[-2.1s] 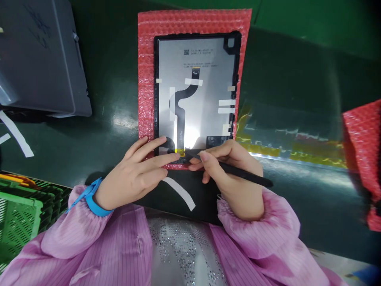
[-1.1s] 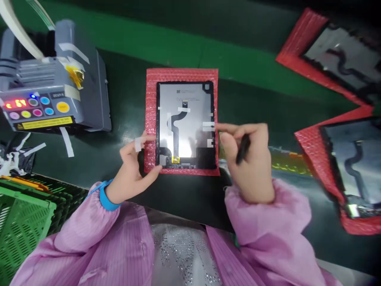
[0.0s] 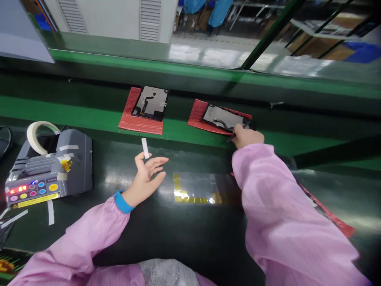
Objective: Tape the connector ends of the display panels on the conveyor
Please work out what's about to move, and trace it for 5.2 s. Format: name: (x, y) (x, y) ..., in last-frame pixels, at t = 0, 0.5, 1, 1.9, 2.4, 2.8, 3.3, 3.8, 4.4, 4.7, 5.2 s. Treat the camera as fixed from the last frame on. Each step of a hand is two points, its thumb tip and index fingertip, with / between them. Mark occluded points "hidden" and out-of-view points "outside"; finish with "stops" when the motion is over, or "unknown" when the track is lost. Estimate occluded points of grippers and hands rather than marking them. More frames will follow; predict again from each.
black tweezers: (233, 137) (225, 212) (243, 223) (237, 222) (209, 241) (178, 253) (175, 251) (176, 251) (177, 251) (188, 253) outside
display panel: (225, 119) (179, 171) (170, 183) (153, 205) (147, 212) (145, 206) (144, 205) (145, 204) stops
red bubble wrap bag: (215, 118) (171, 160) (163, 170) (150, 188) (147, 192) (146, 187) stops
white tape strip: (145, 148) (141, 144) (144, 166) (150, 231) (129, 254) (128, 254) (128, 251) (128, 250) (127, 254) (128, 257) (136, 285)
yellow tape piece: hidden hidden hidden hidden (179, 232) (149, 239) (148, 236) (149, 236) (150, 238) stops
left hand: (165, 173)/(152, 161) (167, 161)/(145, 152) unknown
right hand: (233, 136)/(235, 135) (205, 194)/(202, 193) (218, 207)/(223, 213) (214, 207)/(220, 213) (191, 229)/(199, 238) (159, 242)/(164, 249) (158, 239)/(164, 247) (158, 239)/(163, 248) (158, 238)/(163, 247) (173, 238)/(176, 240) outside

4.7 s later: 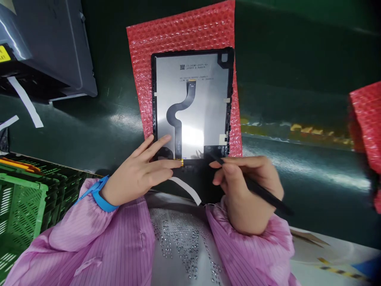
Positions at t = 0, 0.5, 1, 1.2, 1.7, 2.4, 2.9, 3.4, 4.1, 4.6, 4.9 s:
black tweezers: (251, 184) (274, 230) (206, 108) (196, 103) (266, 30) outside outside outside outside outside (368, 183)
display panel: (191, 107) (190, 114) (186, 117) (186, 115) (189, 116) hidden hidden hidden hidden hidden hidden
display panel: outside outside outside outside outside outside outside (215, 100) (228, 103) stops
red bubble wrap bag: (368, 127) (368, 127) (368, 127) (368, 127) (368, 127) (368, 127) outside (205, 95) (221, 101) stops
white tape strip: hidden hidden (172, 112) (160, 113) hidden hidden hidden hidden hidden hidden hidden
white tape strip: (26, 102) (26, 102) (26, 102) (26, 102) (26, 102) (26, 102) (26, 102) (26, 102) (26, 102) (2, 94) (23, 93)
yellow tape piece: hidden hidden hidden hidden hidden hidden hidden hidden (347, 127) (319, 144) (279, 155)
left hand: (164, 171)/(169, 178) (173, 217)/(203, 217) (158, 172)/(174, 167) (157, 147)/(166, 137) (177, 182)/(191, 158) outside unknown
right hand: (223, 164)/(223, 168) (205, 224)/(254, 237) (163, 122)/(199, 108) (164, 120)/(190, 110) (228, 35)/(259, 34) (359, 150)/(371, 146) outside outside outside outside (346, 161)/(344, 178)

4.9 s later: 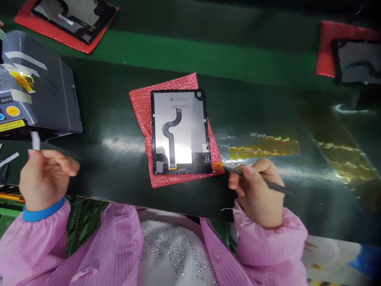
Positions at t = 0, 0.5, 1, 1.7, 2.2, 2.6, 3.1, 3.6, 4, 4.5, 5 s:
black tweezers: (257, 180) (209, 177) (207, 176) (208, 176) (227, 207) (198, 136) (178, 120) (217, 120) (211, 3) hidden hidden
display panel: (180, 131) (181, 130) (181, 127) (182, 125) (179, 129) (179, 129) (179, 129) (177, 129) (164, 0) outside outside
display panel: (358, 62) (358, 62) (358, 62) (358, 62) (358, 62) (358, 62) (358, 62) (358, 62) (358, 62) outside hidden
red bubble wrap bag: (176, 130) (174, 126) (175, 120) (175, 120) (175, 120) (175, 120) (175, 120) (173, 127) (154, 32) (114, 2) (114, 2)
red bubble wrap bag: (348, 50) (348, 50) (348, 50) (348, 50) (348, 50) (348, 50) (348, 50) (348, 50) (348, 50) outside hidden
white tape strip: (36, 141) (152, 162) (153, 173) (155, 189) (190, 211) (178, 139) (166, 129) (152, 89) (140, 55) (140, 55) hidden
yellow tape piece: (218, 166) (173, 166) (174, 167) (176, 166) (173, 167) (173, 167) (173, 167) (173, 167) (173, 167) hidden hidden
left hand: (42, 150)/(66, 161) (169, 181)/(177, 157) (170, 176)/(178, 165) (163, 173)/(176, 173) (179, 211)/(192, 209) (179, 212)/(196, 207) (157, 151)/(164, 144) (168, 191)/(185, 165) (180, 162)/(194, 147) (183, 148)/(193, 137) (236, 98)/(287, 42)
right hand: (241, 166)/(250, 178) (189, 166)/(198, 175) (188, 167)/(197, 176) (189, 167)/(197, 174) (190, 218)/(209, 220) (171, 144)/(194, 136) (156, 130)/(174, 121) (199, 121)/(222, 113) (195, 33)/(211, 13) unknown

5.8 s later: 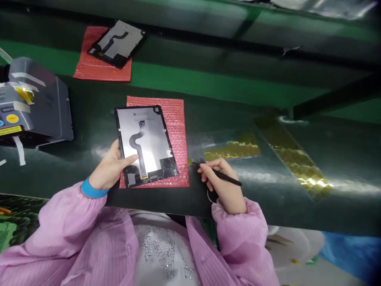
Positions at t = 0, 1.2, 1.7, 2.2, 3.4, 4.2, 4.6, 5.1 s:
black tweezers: (220, 175) (218, 179) (173, 182) (169, 183) (191, 184) (165, 179) (148, 145) (139, 138)
white tape strip: (20, 150) (20, 150) (20, 150) (20, 150) (20, 150) (139, 187) (132, 149) (127, 145)
yellow tape piece: hidden (189, 171) (144, 178) stops
left hand: (141, 157)/(132, 137) (144, 185)/(153, 171) (139, 189)/(144, 175) (138, 189)/(144, 175) (45, 172)/(89, 157) (146, 204)/(152, 201) (134, 194)/(146, 188) (124, 167)/(134, 158)
right hand: (201, 165)/(205, 169) (202, 170)/(210, 178) (154, 175)/(162, 181) (152, 175)/(159, 181) (184, 173)/(179, 178) (143, 191)/(162, 181) (132, 155)/(146, 146) (129, 150)/(135, 139)

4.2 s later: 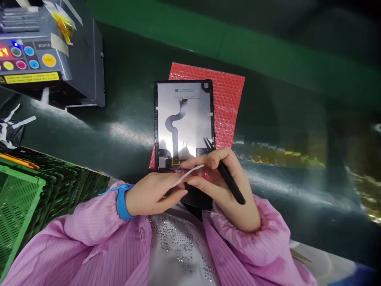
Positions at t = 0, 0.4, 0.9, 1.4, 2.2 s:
black tweezers: (224, 172) (201, 124) (185, 113) (251, 125) (371, 181)
display panel: (185, 126) (185, 126) (185, 126) (186, 123) outside
red bubble wrap bag: (199, 123) (199, 123) (199, 123) (201, 121) outside
white tape strip: (187, 175) (178, 125) (166, 120) (187, 72) outside
left hand: (183, 193)/(191, 191) (169, 179)/(184, 175) (156, 146)/(167, 138) (179, 175)/(199, 160) (229, 162)/(249, 157)
right hand: (189, 180)/(216, 173) (175, 133)/(196, 125) (165, 127)/(179, 114) (230, 119)/(249, 113) (365, 168)/(378, 172)

